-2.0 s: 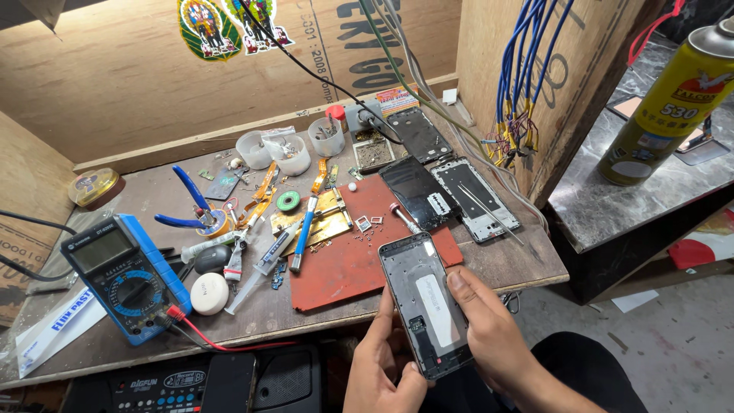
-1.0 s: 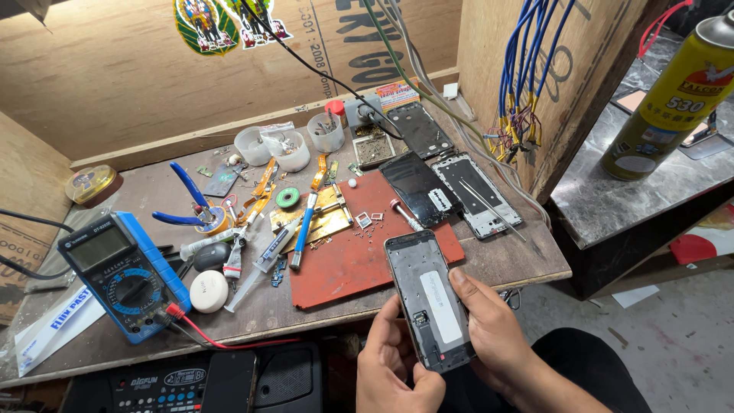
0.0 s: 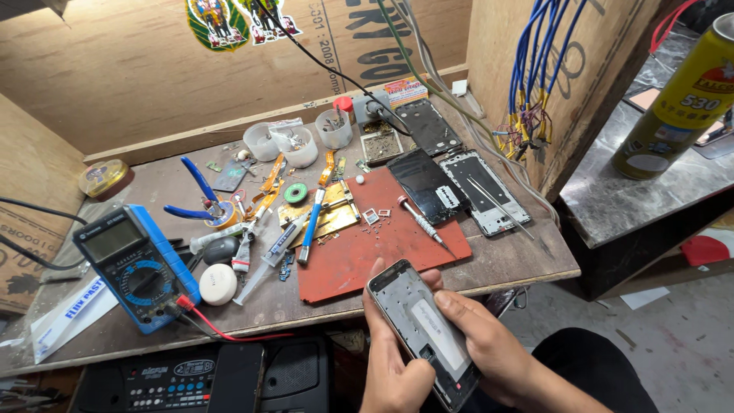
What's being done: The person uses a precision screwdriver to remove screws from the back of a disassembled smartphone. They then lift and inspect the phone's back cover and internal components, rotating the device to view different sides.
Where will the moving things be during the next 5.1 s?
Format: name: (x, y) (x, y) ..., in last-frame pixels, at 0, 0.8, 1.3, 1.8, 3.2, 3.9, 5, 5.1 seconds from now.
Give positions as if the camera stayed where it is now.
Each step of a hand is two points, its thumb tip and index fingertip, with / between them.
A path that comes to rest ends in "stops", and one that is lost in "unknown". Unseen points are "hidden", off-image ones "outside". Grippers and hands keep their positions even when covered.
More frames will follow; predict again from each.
disassembled smartphone with grey plate and white label: (427, 333) (399, 321) (366, 292) (363, 295) (387, 302) (394, 307) stops
silver precision screwdriver with pink cap: (424, 224) (424, 224) (422, 223) (453, 212) (492, 341) (502, 353) (521, 302) (509, 313)
left hand: (420, 359)/(381, 261) (415, 341)/(335, 264) (350, 302)/(362, 260) (344, 310)/(355, 258) (352, 312)/(394, 267) (358, 317)/(396, 271) (370, 320)/(368, 267) (375, 325)/(346, 262)
right hand: (442, 293)/(410, 306) (449, 308)/(439, 338) (423, 241)/(429, 226) (457, 231)/(452, 192) (457, 342)/(462, 328) (466, 350)/(474, 340) (492, 311)/(471, 284) (474, 332)/(458, 295)

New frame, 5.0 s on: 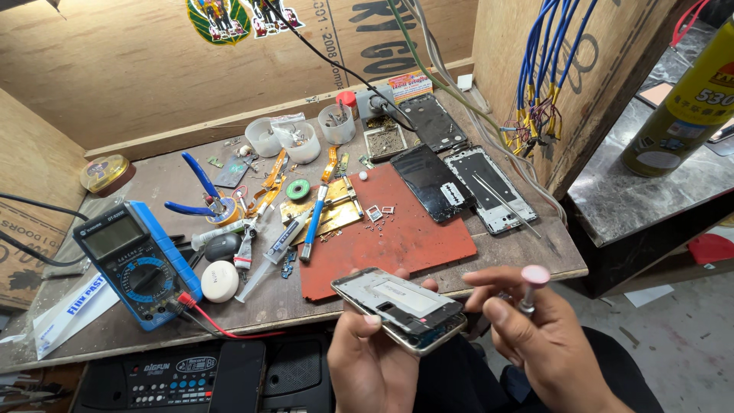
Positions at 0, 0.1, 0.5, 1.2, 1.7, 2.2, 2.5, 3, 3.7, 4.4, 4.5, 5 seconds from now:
disassembled smartphone with grey plate and white label: (399, 307) (396, 307) (395, 318) (413, 321) (406, 331) (407, 335) (413, 327) (399, 333) (402, 339) (404, 341) stops
silver precision screwdriver with pink cap: (526, 302) (515, 313) (526, 336) (532, 326) (532, 342) (541, 356) (532, 351) (543, 363) (571, 382) (580, 390) stops
left hand: (373, 318)/(371, 264) (379, 324)/(349, 260) (410, 343)/(337, 264) (408, 348)/(351, 268) (405, 368)/(341, 267) (373, 361)/(362, 272) (363, 340)/(396, 280) (364, 363)/(359, 272) (376, 387)/(380, 271) (379, 385)/(389, 274) (376, 383)/(389, 275) (365, 381)/(373, 277)
right hand: (496, 310)/(475, 282) (479, 331)/(462, 293) (469, 375)/(463, 305) (487, 338)/(479, 301) (487, 375)/(475, 317) (498, 373)/(470, 339) (479, 361)/(459, 314) (482, 372)/(466, 335) (500, 389)/(486, 349) (503, 395)/(493, 361) stops

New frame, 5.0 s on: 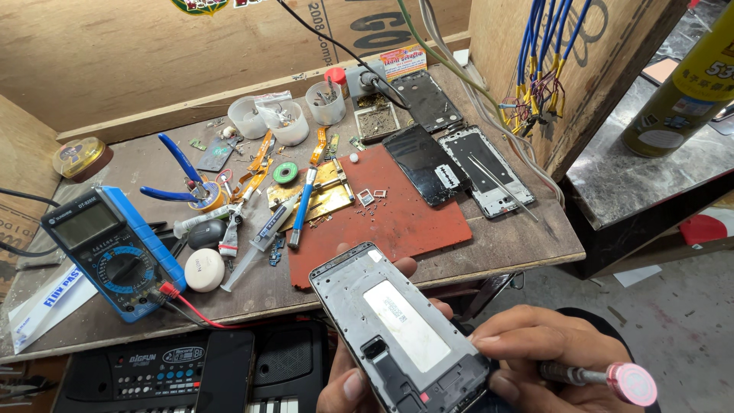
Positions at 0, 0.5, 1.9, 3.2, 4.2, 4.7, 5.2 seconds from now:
disassembled smartphone with grey plate and white label: (401, 330) (402, 328) (403, 332) (409, 313) stops
silver precision screwdriver with pink cap: (578, 376) (574, 368) (569, 360) (526, 304) (524, 306) (526, 311) (531, 310)
left hand: (357, 370)/(365, 263) (359, 365)/(361, 260) (375, 374)/(340, 250) (350, 320)/(386, 268) (349, 321)/(390, 272) (349, 323)/(393, 272) (353, 320)/(399, 272)
right hand: (497, 377)/(488, 342) (498, 369)/(486, 340) (504, 370)/(492, 350) (452, 322)/(451, 292) (453, 323)/(450, 294) (458, 328)/(454, 300) (467, 327)/(457, 300)

